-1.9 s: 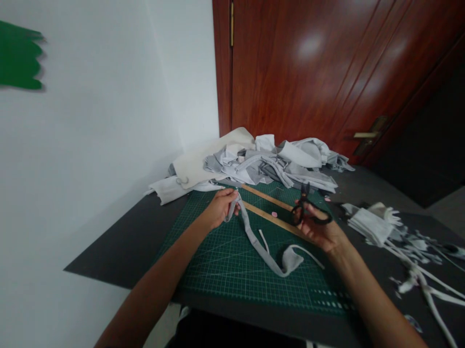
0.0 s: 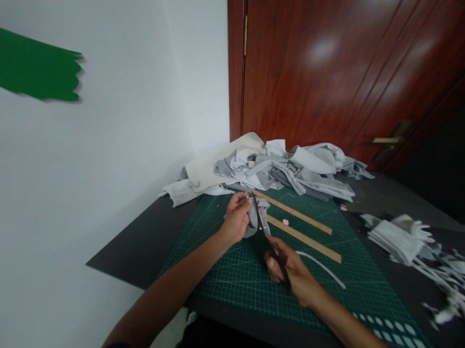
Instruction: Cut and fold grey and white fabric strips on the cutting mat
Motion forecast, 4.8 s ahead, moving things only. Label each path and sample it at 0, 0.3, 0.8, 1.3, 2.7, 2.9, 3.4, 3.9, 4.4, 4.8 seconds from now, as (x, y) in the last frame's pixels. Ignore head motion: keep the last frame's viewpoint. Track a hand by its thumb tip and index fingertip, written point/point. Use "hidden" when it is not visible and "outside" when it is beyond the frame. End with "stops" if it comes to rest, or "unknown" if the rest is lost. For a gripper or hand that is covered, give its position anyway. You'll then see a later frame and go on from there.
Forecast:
black scissors: (269, 242) (268, 243) (265, 247) (264, 250) (265, 249) (266, 248) (267, 247) (267, 245) stops
wide grey fabric strip: (254, 218) (252, 219) (244, 224) (243, 225) (240, 220) (240, 219) (240, 221) (243, 221) (247, 220) (247, 220)
left hand: (255, 200)/(247, 198) (253, 199)/(246, 199) (252, 206)/(254, 197) (242, 207)/(251, 202) (243, 200)/(244, 185) (244, 197)/(243, 183) (248, 195)/(243, 183) (252, 198)/(247, 186) (252, 199)/(246, 204) (254, 200)/(250, 204)
right hand: (266, 257)/(260, 239) (266, 259)/(260, 240) (264, 265)/(257, 243) (273, 269)/(259, 248) (272, 267)/(260, 247) (271, 266)/(261, 245) (270, 264)/(260, 247) (271, 262)/(262, 245) stops

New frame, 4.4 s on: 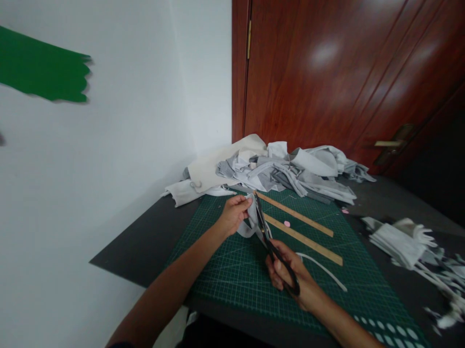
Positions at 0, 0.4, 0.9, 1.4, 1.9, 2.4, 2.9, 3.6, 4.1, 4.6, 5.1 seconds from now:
left hand: (254, 200)/(248, 205) (256, 201)/(251, 205) (255, 201)/(250, 203) (254, 200)/(249, 204) (254, 200)/(249, 205) (254, 200)/(248, 204) (251, 198)/(247, 200) (260, 208)/(255, 211) (261, 210)/(256, 212) (261, 211)/(257, 213) (260, 208)/(256, 211)
right hand: (273, 260)/(263, 245) (274, 260)/(265, 246) (273, 261)/(263, 246) (269, 262)/(262, 245) (268, 261)/(262, 244) (267, 260)/(261, 243) (278, 258)/(267, 246) (274, 260)/(266, 243) (280, 261)/(268, 244) (276, 262)/(267, 243) (277, 252)/(271, 238)

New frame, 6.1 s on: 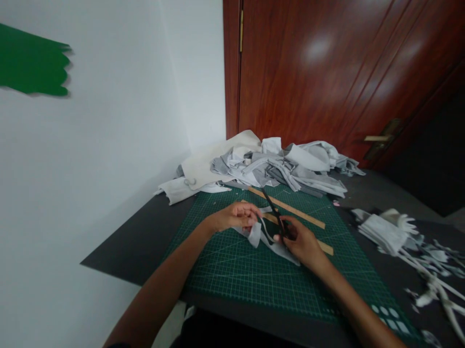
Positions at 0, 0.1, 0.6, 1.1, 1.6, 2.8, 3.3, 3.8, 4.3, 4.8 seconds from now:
black scissors: (278, 217) (273, 222) (264, 224) (266, 220) (265, 223) (299, 218) (457, 224) (333, 195) (311, 212) (311, 212)
wide grey fabric strip: (254, 233) (250, 238) (250, 237) (253, 245) (253, 246) (249, 246) (254, 241) (260, 240) (262, 229) (263, 234)
thin grey and white fabric offcut: (280, 249) (275, 249) (261, 235) (266, 244) (266, 234) (286, 221) (390, 217) (387, 228) stops
left hand: (256, 220)/(259, 218) (254, 211)/(258, 208) (241, 200)/(236, 203) (255, 234)/(258, 227) (265, 234)/(260, 224) (253, 237)/(250, 230) (251, 232)/(254, 217) (258, 239)/(255, 232) (264, 231)/(261, 225) (262, 230)/(263, 232)
right hand: (275, 236)/(277, 221) (272, 241)/(272, 225) (273, 247)/(266, 236) (270, 243)/(267, 224) (270, 247)/(267, 224) (291, 222)/(295, 210) (400, 218)/(425, 211) (328, 212)/(343, 199) (319, 226)/(314, 216) (316, 221)/(306, 217)

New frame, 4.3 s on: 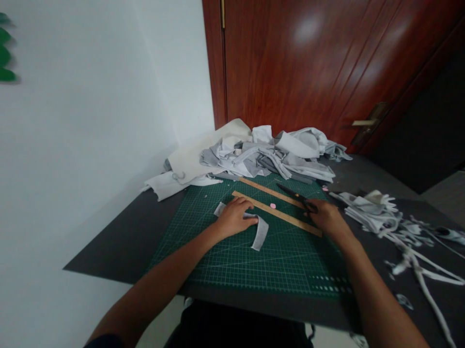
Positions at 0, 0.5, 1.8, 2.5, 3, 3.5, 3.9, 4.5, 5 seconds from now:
black scissors: (300, 199) (300, 199) (309, 205) stops
wide grey fabric strip: (253, 218) (255, 223) (262, 225) (255, 235) (255, 235) (255, 235) (259, 229) (253, 225) (259, 215)
light wooden ruler: (278, 214) (278, 214) (278, 214) (276, 215) (276, 229) (280, 217) stops
left hand: (256, 221)/(253, 215) (253, 220)/(255, 221) (246, 225)/(244, 217) (241, 195)/(240, 201) (249, 234)/(249, 224) (242, 230)/(239, 206) (243, 220)/(243, 206) (239, 219)/(236, 216) (254, 213)/(242, 218)
right hand: (308, 212)/(304, 203) (305, 207)/(296, 204) (283, 217)/(283, 218) (277, 217)/(277, 218) (270, 234)/(275, 234) (281, 222)/(284, 220) (279, 216)/(277, 218) (268, 227)/(268, 229) (275, 213)/(277, 216)

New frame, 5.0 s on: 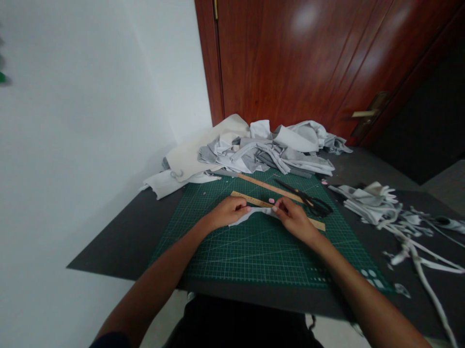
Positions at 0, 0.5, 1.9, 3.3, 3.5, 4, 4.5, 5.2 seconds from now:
wide grey fabric strip: (256, 211) (266, 208) (249, 225) (258, 227) (256, 228) (246, 223) stops
light wooden ruler: (278, 210) (278, 210) (278, 210) (273, 208) (274, 214) (273, 222) (265, 228) (266, 228)
left hand: (252, 209)/(240, 215) (254, 195)/(245, 211) (234, 220)/(230, 214) (221, 222)/(220, 210) (220, 221)/(219, 210) (218, 208)/(215, 204) (216, 213)/(214, 206) (234, 227)/(236, 219)
right hand: (273, 208)/(276, 211) (294, 186)/(298, 195) (266, 226)/(259, 231) (281, 213)/(277, 215) (278, 217)/(278, 221) (271, 225)/(276, 228) (271, 230)/(273, 232) (273, 230)/(269, 231)

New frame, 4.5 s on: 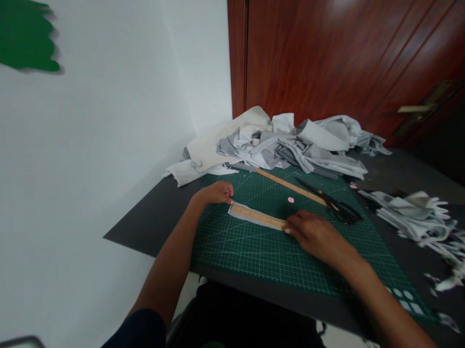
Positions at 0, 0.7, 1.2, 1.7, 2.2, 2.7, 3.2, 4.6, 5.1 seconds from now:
wide grey fabric strip: (262, 221) (264, 221) (263, 222) (262, 225) (261, 224) (259, 224) (256, 226) (271, 225) (263, 229)
left hand: (231, 204)/(230, 198) (249, 220)/(252, 213) (249, 219)/(250, 213) (247, 212)/(245, 212) (233, 213)/(231, 212) (231, 213)/(230, 206) (223, 214)/(224, 204) (256, 228)/(255, 224) (261, 241)/(263, 223)
right hand: (289, 228)/(290, 230) (290, 228)/(286, 229) (292, 225)/(284, 226) (293, 228)/(285, 231) (289, 228)/(285, 230) (283, 227)/(282, 229) (283, 228)/(276, 228) (299, 227)/(293, 230) (300, 232)/(294, 233)

